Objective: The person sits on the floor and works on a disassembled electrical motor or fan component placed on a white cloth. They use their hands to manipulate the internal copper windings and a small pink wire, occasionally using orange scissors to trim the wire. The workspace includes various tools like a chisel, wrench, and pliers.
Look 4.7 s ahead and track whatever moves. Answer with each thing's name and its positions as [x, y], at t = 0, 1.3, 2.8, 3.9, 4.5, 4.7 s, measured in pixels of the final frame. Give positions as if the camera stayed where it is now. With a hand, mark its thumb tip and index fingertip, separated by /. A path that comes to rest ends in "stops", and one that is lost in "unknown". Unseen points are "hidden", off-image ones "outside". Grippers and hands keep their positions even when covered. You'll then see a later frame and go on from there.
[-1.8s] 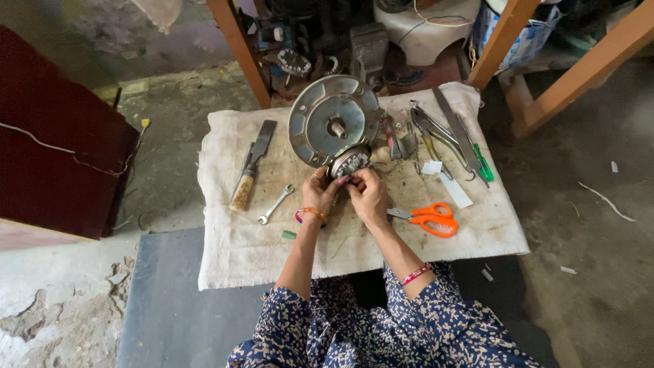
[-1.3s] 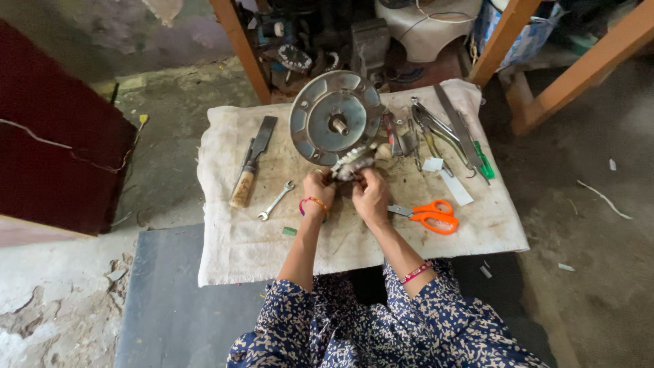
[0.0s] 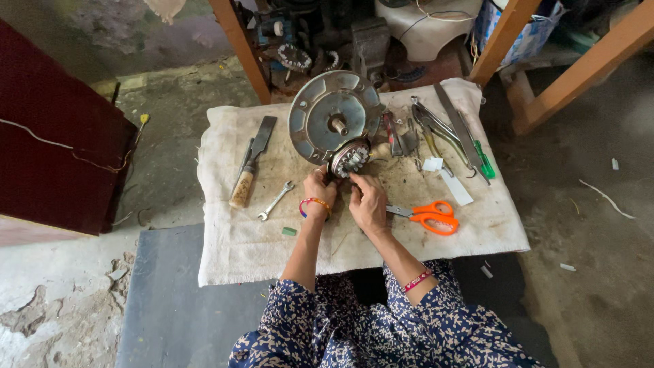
right hand: [354, 188]/[351, 174] [354, 173]/[354, 169] stops

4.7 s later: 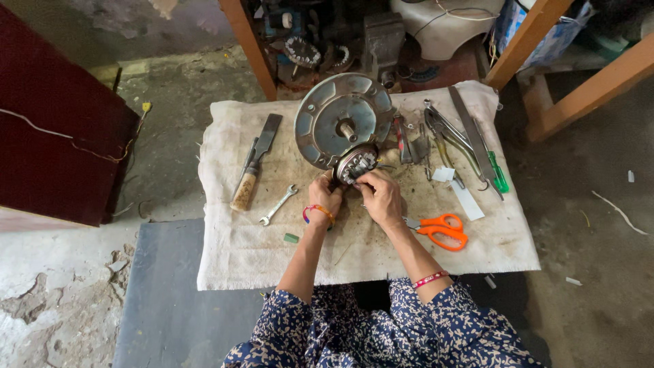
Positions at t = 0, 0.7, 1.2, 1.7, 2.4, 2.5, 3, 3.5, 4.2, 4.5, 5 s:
left hand: [344, 185]/[342, 175] [341, 187]/[342, 176] [341, 186]/[340, 173] [344, 186]/[342, 175] [361, 183]/[347, 174] stops
right hand: [359, 184]/[360, 180] [356, 184]/[357, 172] [354, 183]/[357, 173] [355, 186]/[357, 172] [370, 177]/[375, 169] [370, 177]/[375, 170] [368, 176]/[373, 170] [361, 176]/[365, 173] [365, 181]/[360, 178] stops

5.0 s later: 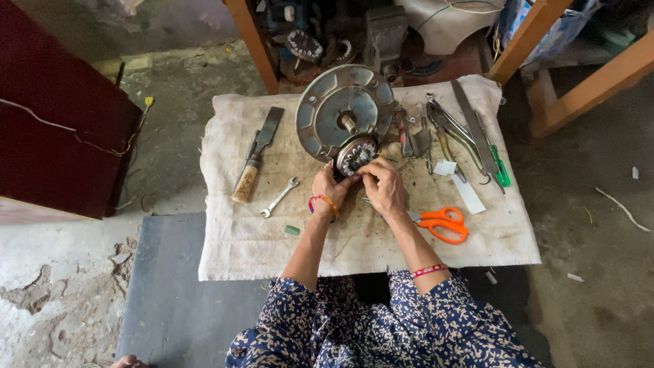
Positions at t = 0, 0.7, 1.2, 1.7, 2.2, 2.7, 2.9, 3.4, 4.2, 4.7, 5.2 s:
left hand: [359, 177]/[343, 171] [359, 176]/[343, 166] [357, 177]/[345, 169] [356, 177]/[348, 169] [362, 178]/[349, 172] [355, 171]/[346, 168] [357, 171]/[349, 168] [362, 178]/[347, 171] [348, 181]/[342, 165] stops
right hand: [366, 173]/[361, 172] [360, 170]/[363, 168] [359, 172]/[366, 171] [359, 171]/[364, 170] [372, 168]/[376, 172] [372, 210]/[380, 194] [375, 210]/[380, 193] [376, 211]/[380, 197] [371, 203]/[377, 190] [369, 206]/[372, 193] [372, 208]/[375, 196]

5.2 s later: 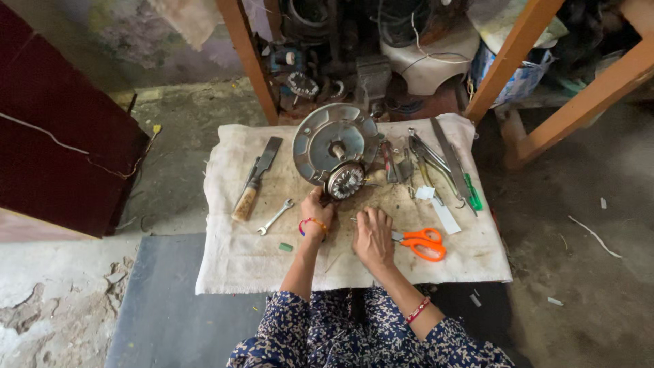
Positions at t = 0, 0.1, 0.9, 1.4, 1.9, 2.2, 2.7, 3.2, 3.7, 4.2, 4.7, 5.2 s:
orange-handled scissors: [411, 241] [411, 241] [432, 239] [402, 226] [357, 233] [360, 236] [355, 242] [384, 254] [396, 227] [393, 221] [392, 221] [388, 219]
left hand: [334, 202]/[328, 191] [333, 202]/[327, 189] [335, 203]/[327, 189] [325, 204]/[308, 188] [335, 208]/[333, 218] [329, 205]/[327, 215] [326, 203]/[326, 210] [305, 198]/[323, 205] [312, 196]/[325, 202] stops
right hand: [357, 225]/[360, 215] [357, 224]/[360, 216] [392, 219]/[397, 211] [392, 227]/[395, 218] [355, 239]/[359, 228] [371, 250]/[381, 238] [362, 259]/[364, 243] [391, 275]/[386, 257] [401, 222]/[391, 222] [397, 217]/[389, 217] [399, 216]/[390, 216] [393, 212]/[383, 213]

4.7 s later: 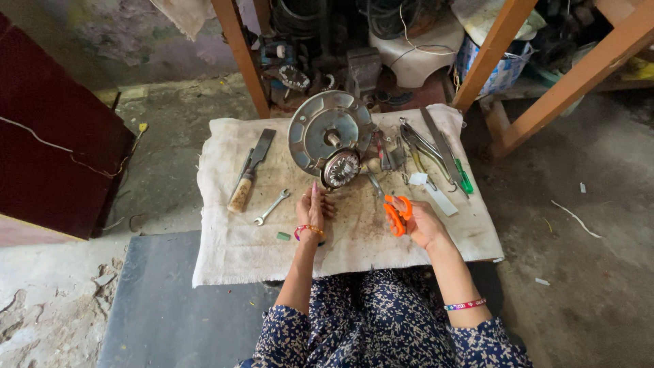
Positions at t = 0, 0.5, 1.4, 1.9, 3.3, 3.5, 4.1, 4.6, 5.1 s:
orange-handled scissors: [390, 206] [386, 204] [395, 207] [386, 200] [391, 202] [399, 197] [404, 189] [403, 191] [416, 221]
left hand: [314, 185]/[325, 192] [314, 185]/[326, 192] [315, 185]/[326, 193] [316, 185]/[326, 194] [317, 186]/[328, 194] [318, 185]/[328, 194] [318, 186]/[328, 194] [318, 185]/[328, 194] [346, 197]/[345, 194]
right hand: [397, 200]/[389, 201] [392, 195]/[381, 198] [391, 212]/[394, 208] [385, 214]/[395, 204] [396, 217]/[400, 202] [407, 214]/[407, 197] [412, 203]/[413, 191] [414, 205]/[415, 194] [424, 240]/[424, 223]

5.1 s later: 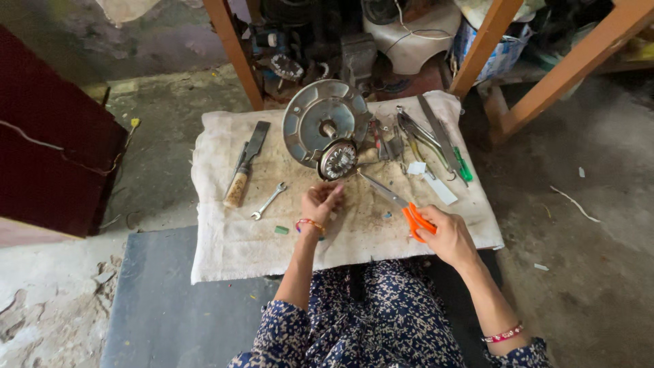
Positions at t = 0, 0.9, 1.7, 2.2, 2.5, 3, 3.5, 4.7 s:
orange-handled scissors: [410, 211] [410, 213] [418, 200] stops
left hand: [339, 188]/[338, 186] [329, 186]/[328, 186] [315, 172]/[316, 172] [318, 164]/[315, 160] [318, 164]/[316, 161] [317, 164]/[315, 168] stops
right hand: [419, 229]/[418, 212] [408, 231]/[417, 211] [359, 160]/[362, 156] [360, 165]/[364, 162] [361, 165]/[366, 163] [364, 164]/[365, 156] [366, 163]/[367, 156] [366, 192]/[368, 185]

